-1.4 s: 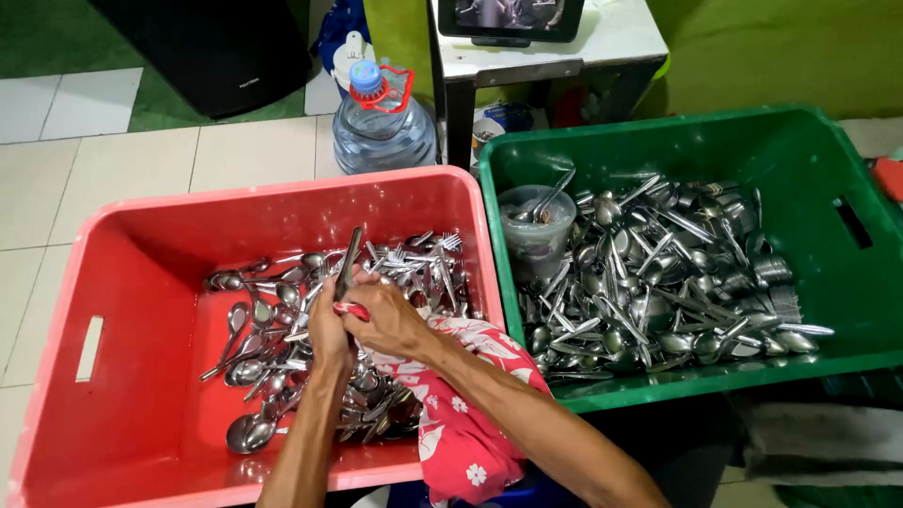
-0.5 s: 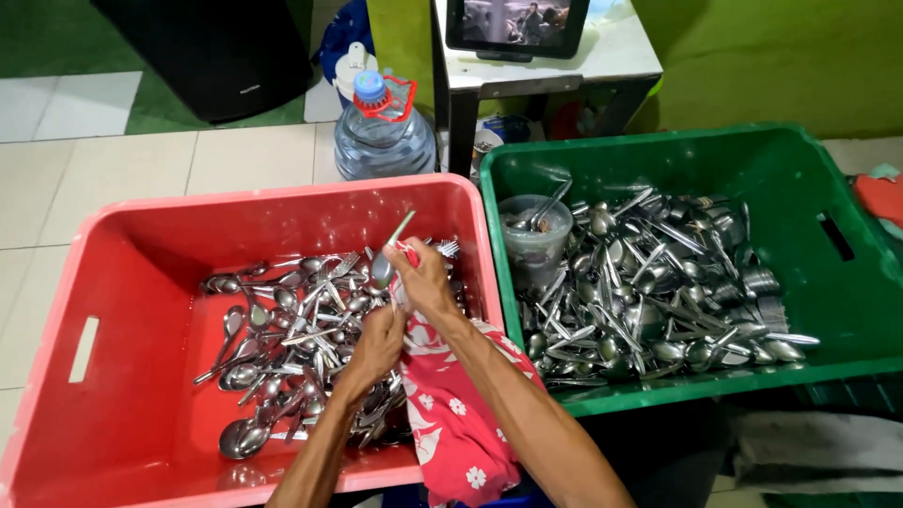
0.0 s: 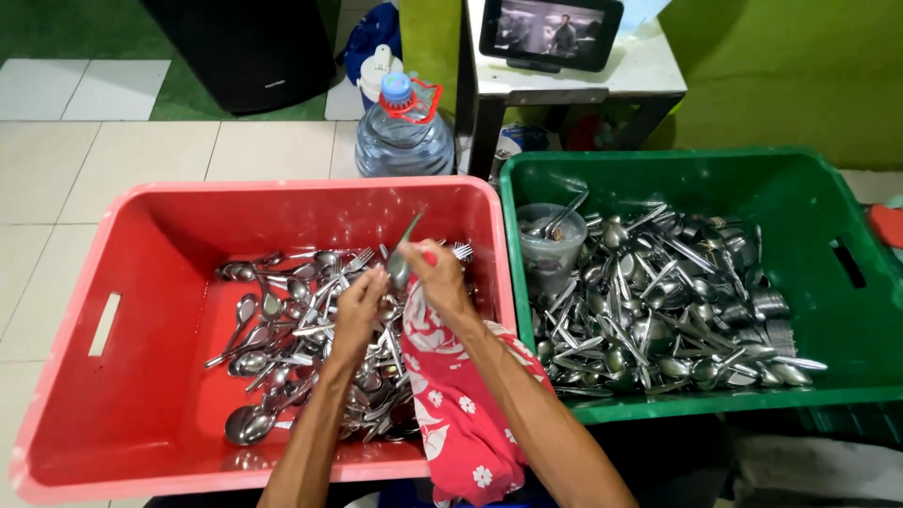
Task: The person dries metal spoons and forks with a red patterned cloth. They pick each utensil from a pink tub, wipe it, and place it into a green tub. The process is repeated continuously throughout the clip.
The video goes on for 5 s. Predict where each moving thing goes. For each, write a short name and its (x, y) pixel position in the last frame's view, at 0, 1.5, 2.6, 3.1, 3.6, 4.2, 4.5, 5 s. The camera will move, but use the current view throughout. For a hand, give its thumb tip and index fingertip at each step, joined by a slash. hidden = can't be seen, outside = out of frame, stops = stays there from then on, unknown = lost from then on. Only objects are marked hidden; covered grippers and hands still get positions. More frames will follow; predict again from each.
bunch of metal spoons: (399, 262) (334, 277) (378, 276) (392, 286) (401, 279) (386, 278) (343, 293) (345, 282)
left hand: (380, 278)/(386, 273) (362, 289)/(372, 286) (378, 296)/(383, 320) (401, 307)/(402, 319) (406, 305)/(399, 315) (367, 266)/(361, 254) (333, 271)/(354, 266) (333, 263)/(352, 247)
right hand: (394, 245)/(400, 259) (377, 298)/(374, 291) (373, 278)/(367, 269) (403, 247)/(397, 244) (422, 249)/(414, 241) (383, 283)/(392, 299) (368, 306)/(359, 320) (353, 301)/(340, 288)

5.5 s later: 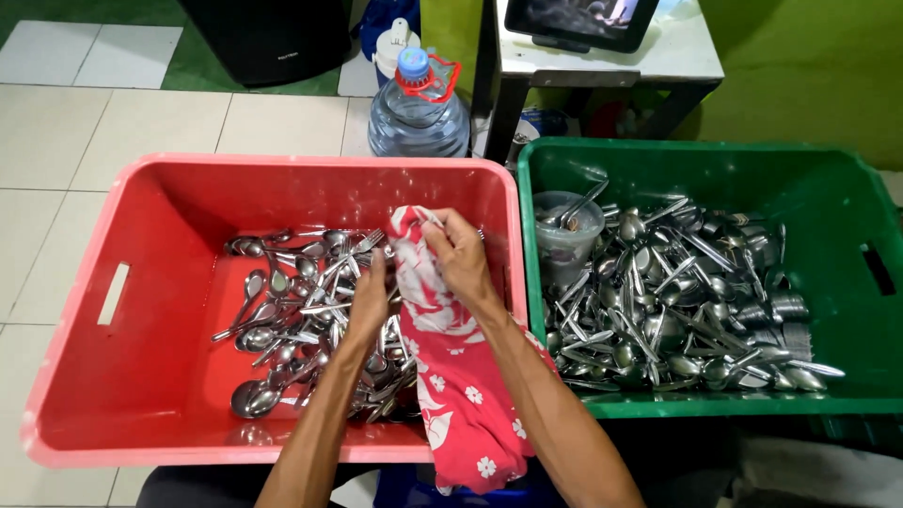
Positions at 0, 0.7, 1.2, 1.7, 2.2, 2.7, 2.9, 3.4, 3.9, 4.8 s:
red cloth with white flowers: (460, 367) (458, 364) (460, 364) (462, 393) (460, 395) (460, 394) (464, 397) (447, 390) (457, 384) (458, 382)
bunch of metal spoons: (387, 268) (365, 269) (360, 274) (353, 272) (366, 276) (347, 269) (351, 267) (359, 266) (297, 250) hidden
left hand: (378, 253)/(406, 264) (383, 257)/(382, 265) (354, 251)/(376, 262) (329, 245)/(367, 237) (330, 252)/(349, 247) (354, 259)/(350, 256) (344, 255)/(344, 256) (342, 250)/(372, 249) (281, 259)/(279, 256) (328, 312)/(323, 304)
right hand: (429, 229)/(416, 216) (420, 258)/(410, 252) (430, 261)/(419, 241) (362, 303)/(355, 297) (367, 288)/(377, 285) (379, 303)/(354, 260) (402, 289)/(383, 256) (395, 255)/(388, 274) (385, 292)/(384, 286) (417, 260)/(417, 256)

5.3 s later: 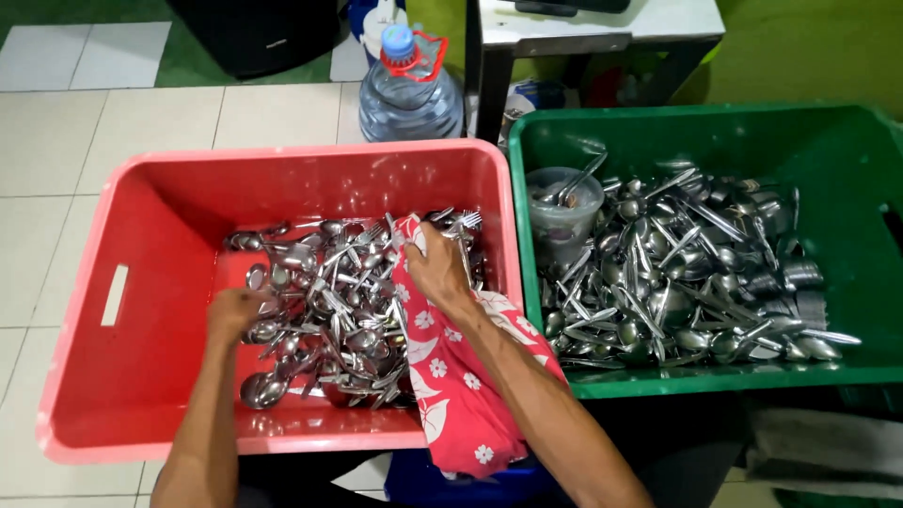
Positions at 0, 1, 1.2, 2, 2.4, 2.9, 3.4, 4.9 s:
bunch of metal spoons and forks: hidden (265, 247) (332, 231) (383, 243) (391, 247) (391, 248) (383, 243) (392, 255)
left hand: (261, 295)/(266, 299) (263, 266)/(257, 269) (334, 266)/(332, 259) (373, 261)/(390, 276) (377, 267)/(392, 286) (380, 272)/(393, 289) (370, 264)/(393, 277) (396, 280)/(394, 277)
right hand: (406, 247)/(409, 245) (403, 252)/(409, 250) (404, 244)/(407, 230) (393, 237)/(399, 225) (411, 221)/(410, 198) (405, 238)/(404, 220) (459, 211)/(460, 192) (409, 228)/(405, 222)

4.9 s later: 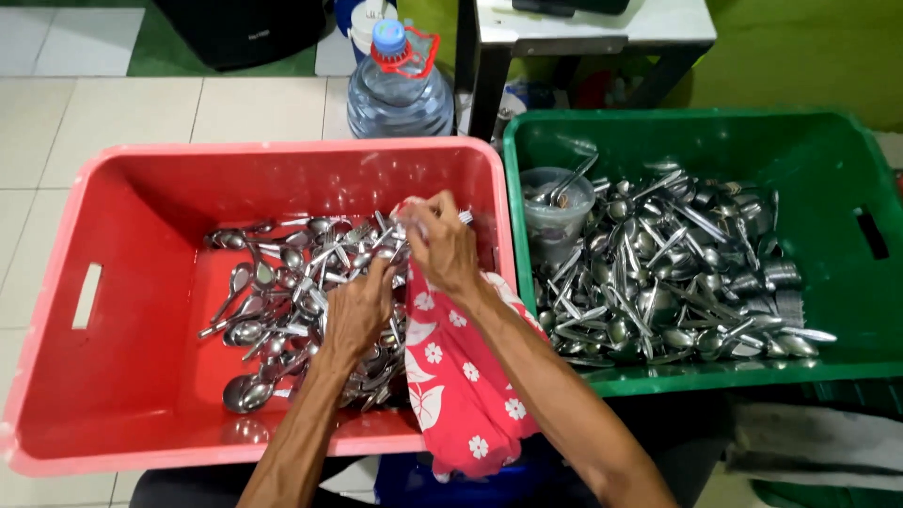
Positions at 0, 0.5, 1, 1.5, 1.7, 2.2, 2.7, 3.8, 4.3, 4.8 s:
red cloth with white flowers: (459, 364) (462, 352) (456, 358) (463, 371) (468, 376) (457, 377) (465, 377) (448, 373) (460, 387) (451, 369)
bunch of metal spoons and forks: (387, 250) (394, 243) (420, 235) (384, 223) (344, 250) (345, 256) (325, 258) (320, 256) (336, 275) (363, 262)
left hand: (391, 275)/(389, 272) (405, 259)/(401, 261) (414, 282)/(408, 292) (396, 266)/(349, 225) (358, 249)/(358, 240) (344, 266)/(350, 254) (330, 255)/(341, 256) (325, 246)/(332, 253) (323, 254)/(347, 250) (360, 256)/(377, 247)
right hand: (405, 222)/(401, 216) (419, 214)/(408, 232) (424, 216)/(422, 230) (391, 249)/(400, 264) (379, 297)/(390, 302) (362, 263)/(353, 234) (370, 289)/(374, 274) (360, 264)/(349, 247) (343, 286)/(330, 270) (403, 231)/(394, 214)

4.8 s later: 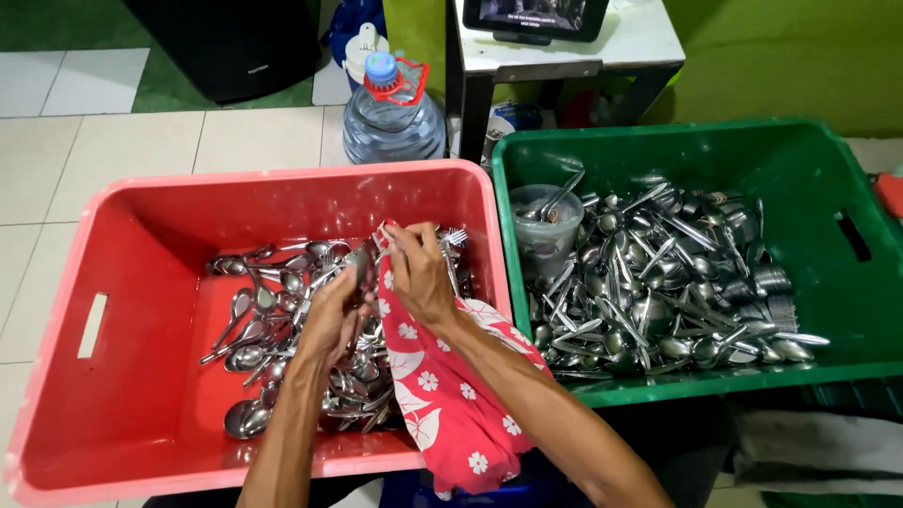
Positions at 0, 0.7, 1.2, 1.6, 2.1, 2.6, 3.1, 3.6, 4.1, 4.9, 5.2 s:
red cloth with white flowers: (446, 381) (451, 396) (456, 395) (452, 388) (467, 408) (452, 390) (468, 396) (464, 400) (455, 397) (462, 405) (461, 410)
bunch of metal spoons and forks: (358, 279) (370, 306) (358, 293) (370, 304) (358, 290) (386, 260) (379, 272) (368, 265) (387, 254) (313, 305) (342, 291)
left hand: (355, 273)/(371, 264) (351, 279)/(364, 268) (347, 275)/(363, 261) (368, 278)/(370, 271) (345, 269)/(344, 273) (384, 288)/(388, 265) (373, 289)/(379, 282) (362, 286)/(371, 279) (392, 295)/(395, 276) (272, 269)/(295, 263) (321, 266)/(353, 282)
right hand: (396, 247)/(386, 232) (372, 268)/(373, 275) (365, 276)/(369, 284) (389, 256)/(382, 245) (366, 306)/(363, 316) (400, 263)/(393, 268) (409, 262)/(390, 240) (378, 294)/(364, 269) (394, 260)/(392, 255) (345, 336)/(360, 349) (351, 315)/(351, 322)

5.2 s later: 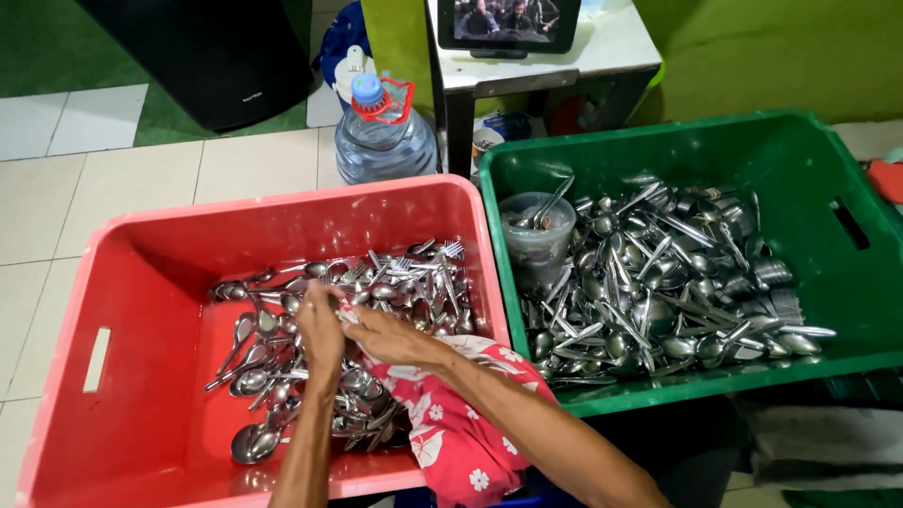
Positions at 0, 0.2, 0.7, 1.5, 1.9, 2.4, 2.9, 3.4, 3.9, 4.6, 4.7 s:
red cloth with white flowers: (460, 421) (462, 418) (468, 419) (457, 404) (459, 415) (446, 414) (447, 332) (500, 332) (457, 377) stops
bunch of metal spoons and forks: (336, 308) (314, 313) (332, 312) (335, 284) (317, 297) (491, 171) hidden hidden hidden hidden hidden
left hand: (314, 284)/(348, 298) (274, 286)/(302, 291) (303, 291)/(333, 278) (287, 285)/(296, 295) (318, 283)/(329, 301) (426, 243)/(432, 172) (470, 440)/(485, 385) (480, 316)/(490, 301) (352, 337)/(346, 331) (354, 363)/(345, 359) (353, 337)/(346, 339)
right hand: (345, 331)/(347, 338) (345, 349)/(360, 362) (351, 351)/(319, 316) (389, 282)/(386, 249) (365, 310)/(338, 274) (363, 289)/(359, 265) (390, 191)/(406, 216) (371, 96)/(390, 78) (416, 234)/(412, 219) (428, 232)/(429, 231) (426, 230)/(426, 228)

